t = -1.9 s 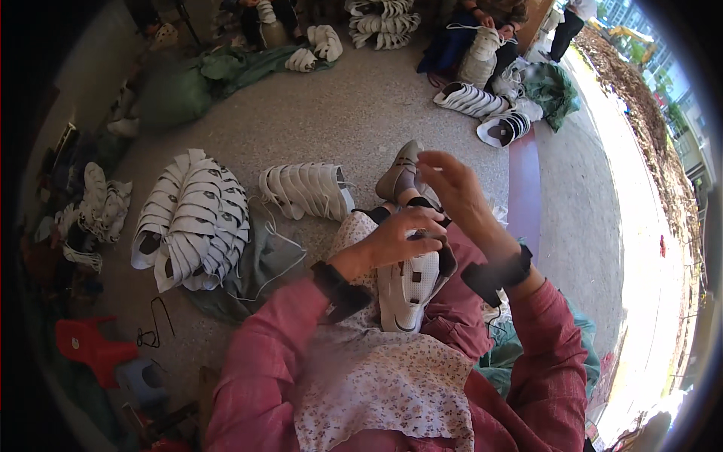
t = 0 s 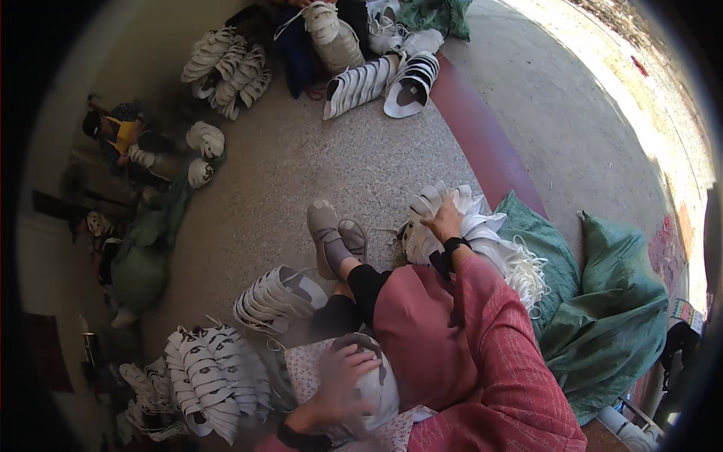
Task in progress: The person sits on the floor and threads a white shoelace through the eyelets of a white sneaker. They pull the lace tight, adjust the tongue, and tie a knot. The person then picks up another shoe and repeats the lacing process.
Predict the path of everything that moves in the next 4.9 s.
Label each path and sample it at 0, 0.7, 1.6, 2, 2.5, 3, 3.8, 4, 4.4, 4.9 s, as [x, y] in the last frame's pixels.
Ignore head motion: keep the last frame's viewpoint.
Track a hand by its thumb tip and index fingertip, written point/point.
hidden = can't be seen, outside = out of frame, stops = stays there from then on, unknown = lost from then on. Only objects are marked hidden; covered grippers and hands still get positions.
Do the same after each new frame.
stack of white sneaker uppers: [367, 382] [366, 381] [365, 375] [365, 380] outside outside [385, 434] [396, 423] hidden hidden
stack of white sneaker uppers: [427, 220] [419, 228] [402, 224] [397, 217] [414, 433] outside [362, 363] [367, 351] [361, 391] [363, 370]
left hand: [376, 407]/[377, 363] [377, 407]/[377, 362] [373, 402]/[377, 362] [376, 402]/[377, 360] [299, 416]/[333, 386] outside/[322, 441] [351, 428]/[344, 397] [367, 411]/[338, 386] [375, 443]/[370, 410] [367, 408]/[363, 387]
right hand: [424, 214]/[447, 195] [434, 241]/[447, 232] [381, 247]/[400, 234] [406, 205]/[407, 202] [394, 442]/[356, 428] [343, 443]/[328, 431] [374, 313]/[340, 296] [348, 289]/[331, 279] [328, 362]/[328, 318] [339, 370]/[313, 329]

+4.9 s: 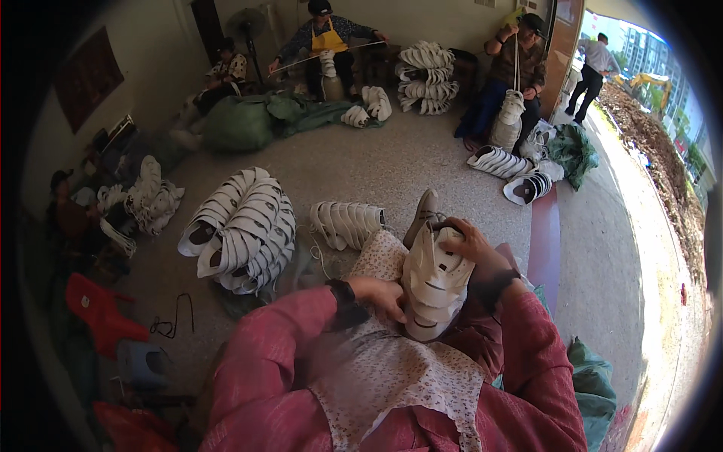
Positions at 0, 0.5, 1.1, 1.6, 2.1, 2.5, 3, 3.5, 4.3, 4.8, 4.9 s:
stack of white sneaker uppers: [436, 277] [451, 293] [440, 289] [448, 285] [451, 284] [442, 291] [437, 293] [439, 292] [428, 283] [430, 296] [430, 293]
left hand: [405, 313]/[405, 304] [455, 248]/[451, 244] [435, 270]/[431, 246] [459, 249]/[448, 233] [461, 248]/[465, 236] [448, 252]/[453, 252] [449, 254]/[452, 250] [431, 264]/[454, 250] [461, 240]/[453, 242] [449, 249]/[452, 247] [449, 244]/[451, 245]
right hand: [445, 251]/[445, 223] [469, 278]/[478, 254] [447, 244]/[446, 237] [469, 242]/[473, 231] [536, 368]/[515, 357] [583, 311]/[556, 290] [529, 251]/[516, 247] [474, 233]/[451, 240] [470, 234]/[454, 235] [458, 245]/[453, 236] [458, 243]/[452, 235]

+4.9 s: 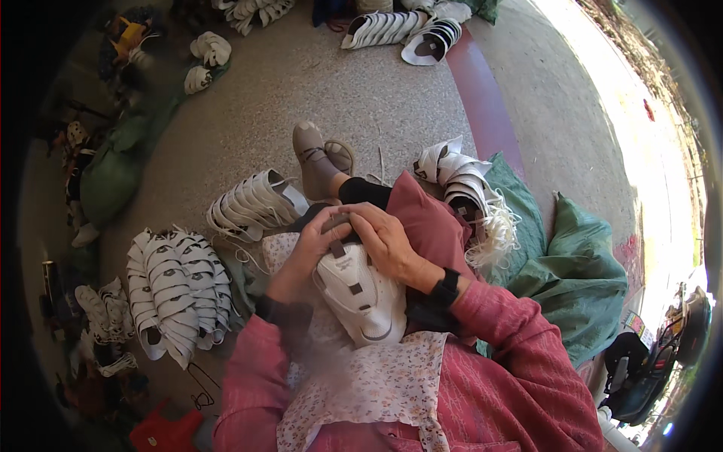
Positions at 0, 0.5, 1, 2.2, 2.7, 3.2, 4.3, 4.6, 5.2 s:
white shoelace: hidden hidden [492, 242] [526, 217] [457, 288] [361, 298] [484, 258] [363, 338] [349, 279]
white shoelace: hidden hidden [492, 242] [527, 217] [466, 339] [338, 368] [376, 371] stops
left hand: [348, 222]/[354, 209] [349, 260]/[355, 226] [350, 264]/[353, 228] [340, 263]/[346, 224] [392, 341]/[395, 225] [255, 371]/[271, 371] [268, 357]/[259, 323] [368, 380]/[393, 298] [170, 334]/[184, 351]
right hand: [358, 220]/[345, 207] [494, 195]/[491, 187] [491, 249]/[493, 245] [562, 211]/[554, 207] [511, 313]/[474, 268] [543, 172]/[534, 180] [504, 261]/[493, 269] [384, 304]/[371, 304] [549, 197]/[546, 190]

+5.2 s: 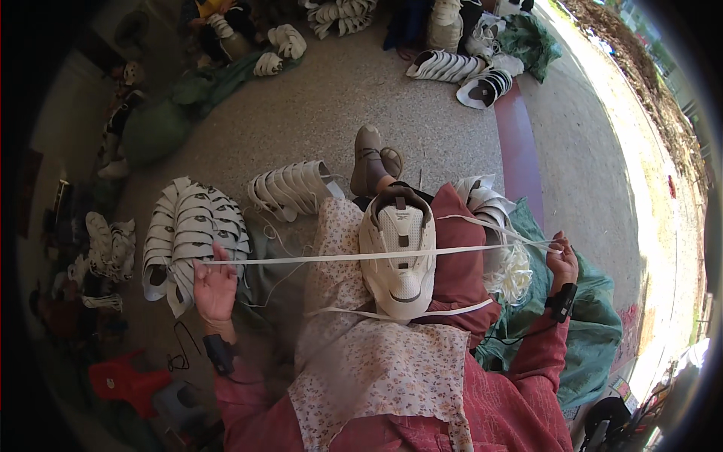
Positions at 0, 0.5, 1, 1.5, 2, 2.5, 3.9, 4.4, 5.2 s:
white shoelace: [384, 255] [385, 305] [463, 248] [460, 261] [464, 260] [465, 260] [404, 267] [397, 267] [408, 262]
left hand: [194, 261]/[202, 280] [156, 301]/[161, 291] [376, 265]/[381, 257] [396, 281]/[403, 265] [397, 280]/[403, 265] [392, 277]/[394, 261] [393, 270]/[395, 261] [222, 261]/[216, 261] [173, 317]/[170, 318]
right hand: [563, 238]/[562, 232] [600, 282]/[596, 276] [440, 267]/[439, 260] [422, 280]/[420, 271] [415, 273]/[414, 266] [421, 268]/[422, 260] [413, 272]/[412, 263] [455, 291]/[459, 295] [597, 294]/[596, 285]

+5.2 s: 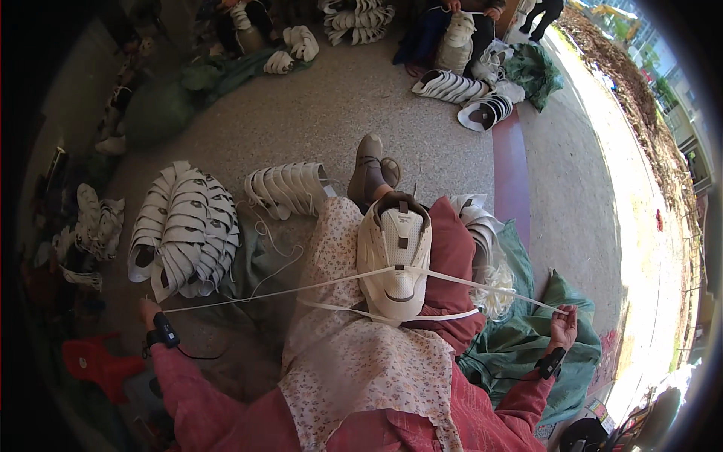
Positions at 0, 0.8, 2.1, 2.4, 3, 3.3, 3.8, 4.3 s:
white shoelace: [399, 268] [404, 269] [410, 269] [413, 269] [421, 279] [405, 266] [403, 272] [415, 276]
left hand: [154, 303]/[150, 304] [395, 268]/[403, 255] [408, 262]/[412, 258] [410, 264]/[412, 261] [412, 263]/[412, 255] [396, 248]/[400, 242] [392, 307]/[410, 294] [395, 301]/[411, 297]
right hand: [577, 311]/[576, 303] [424, 275]/[422, 272] [420, 269]/[420, 256] [420, 269]/[425, 260] [424, 269]/[430, 259] [419, 271]/[423, 264] [413, 264]/[416, 266] [443, 247]/[437, 261]

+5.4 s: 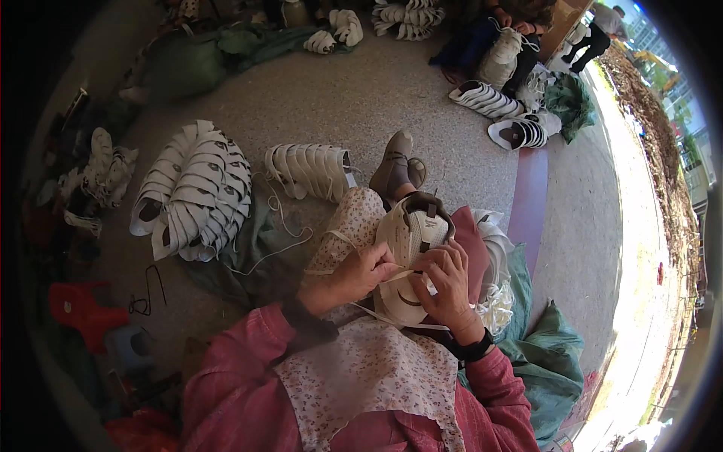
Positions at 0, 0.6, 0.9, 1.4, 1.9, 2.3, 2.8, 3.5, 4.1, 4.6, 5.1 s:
white shoelace: [398, 276] [400, 273] [395, 278] [408, 268] [434, 294] [434, 295] [436, 296] [435, 294] [434, 295] [459, 244] [418, 261]
left hand: [395, 266]/[389, 265] [397, 261]/[399, 249] [390, 271]/[403, 252] [399, 271]/[396, 258] [395, 266]/[392, 260] [394, 269]/[391, 261] [393, 268]/[392, 263] [392, 273]/[391, 269] [395, 271]/[393, 268] [417, 275]/[420, 261] [409, 236]/[405, 260]
right hand: [417, 278]/[418, 268] [414, 278]/[416, 271] [415, 277]/[413, 272] [412, 264]/[405, 257] [407, 266]/[403, 258] [406, 265]/[403, 261] [405, 266]/[406, 261] [412, 267]/[411, 266] [413, 267]/[407, 261] [582, 175]/[564, 174] [430, 295]/[435, 292]

